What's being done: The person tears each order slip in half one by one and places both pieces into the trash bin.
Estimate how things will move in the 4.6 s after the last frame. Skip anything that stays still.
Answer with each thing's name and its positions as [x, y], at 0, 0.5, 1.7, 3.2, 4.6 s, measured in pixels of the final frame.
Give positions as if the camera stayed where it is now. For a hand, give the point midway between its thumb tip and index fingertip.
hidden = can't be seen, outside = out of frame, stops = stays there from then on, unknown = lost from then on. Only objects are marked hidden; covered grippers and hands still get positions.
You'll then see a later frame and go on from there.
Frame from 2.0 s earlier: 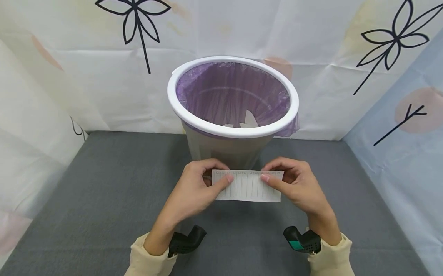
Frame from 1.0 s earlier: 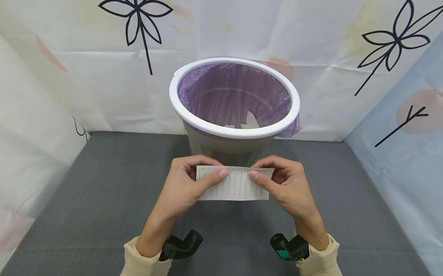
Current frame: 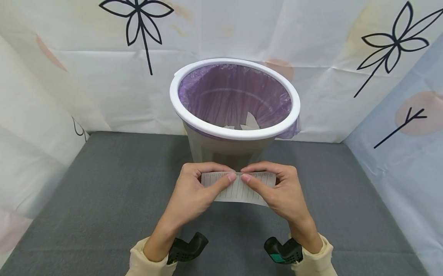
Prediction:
white lined paper slip half: [221, 189] [221, 187] [220, 190] [217, 189] [213, 180]
white lined paper slip half: [255, 190] [257, 189] [253, 191] [250, 189] [253, 180]
left hand: [235, 177] [233, 176] [234, 178] [229, 173] [220, 165]

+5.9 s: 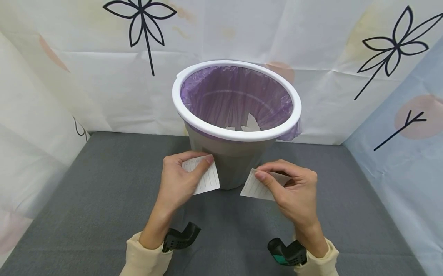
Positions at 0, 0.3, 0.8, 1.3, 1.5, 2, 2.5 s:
white lined paper slip half: [204, 176] [204, 176] [201, 176] [196, 174] [194, 172] [189, 173] [169, 154]
white lined paper slip half: [262, 186] [265, 184] [279, 177] [287, 174] [291, 172] [297, 171] [315, 158]
left hand: [211, 160] [211, 160] [209, 160] [203, 157] [200, 156] [195, 153] [177, 133]
right hand: [257, 173] [261, 169] [277, 162] [287, 158] [292, 157] [300, 155] [318, 142]

